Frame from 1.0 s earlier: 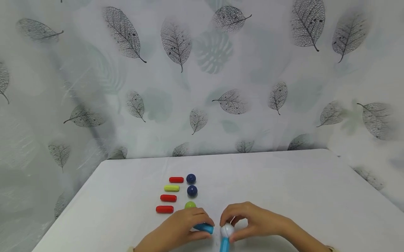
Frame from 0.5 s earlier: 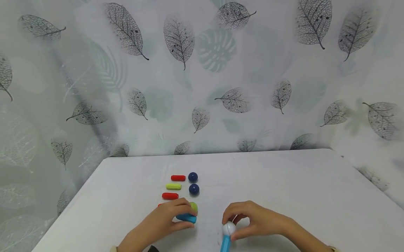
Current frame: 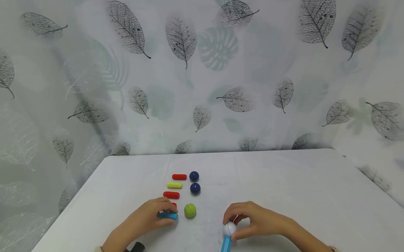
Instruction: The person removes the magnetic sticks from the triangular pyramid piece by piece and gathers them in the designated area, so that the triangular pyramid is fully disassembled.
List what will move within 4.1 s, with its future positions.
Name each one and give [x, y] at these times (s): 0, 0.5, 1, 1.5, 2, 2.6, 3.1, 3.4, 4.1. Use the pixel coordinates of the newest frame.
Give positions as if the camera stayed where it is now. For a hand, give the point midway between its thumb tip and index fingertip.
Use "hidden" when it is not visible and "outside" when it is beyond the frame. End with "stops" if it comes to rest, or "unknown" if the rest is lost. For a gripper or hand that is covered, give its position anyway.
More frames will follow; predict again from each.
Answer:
light blue magnetic stick: [227, 244] [226, 244] [224, 245] [218, 243] [208, 237] [201, 242] [200, 241] [194, 237] [169, 225]
white magnetic ball: [230, 228] [229, 229] [229, 229] [229, 228] [224, 230] [218, 237] [220, 240] stops
left hand: [178, 220] [171, 223] [173, 220] [183, 217] [201, 227] [214, 241] [213, 243] [207, 240] [182, 231]
right hand: [231, 232] [230, 231] [229, 232] [227, 232] [224, 231] [218, 237] [219, 241] stops

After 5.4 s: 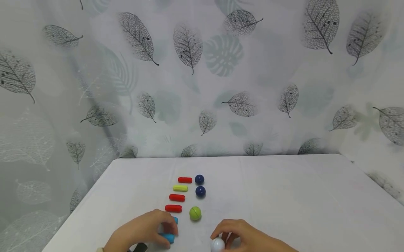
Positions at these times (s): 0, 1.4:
white magnetic ball: [218, 245] [195, 238]
right hand: [216, 245] [194, 236]

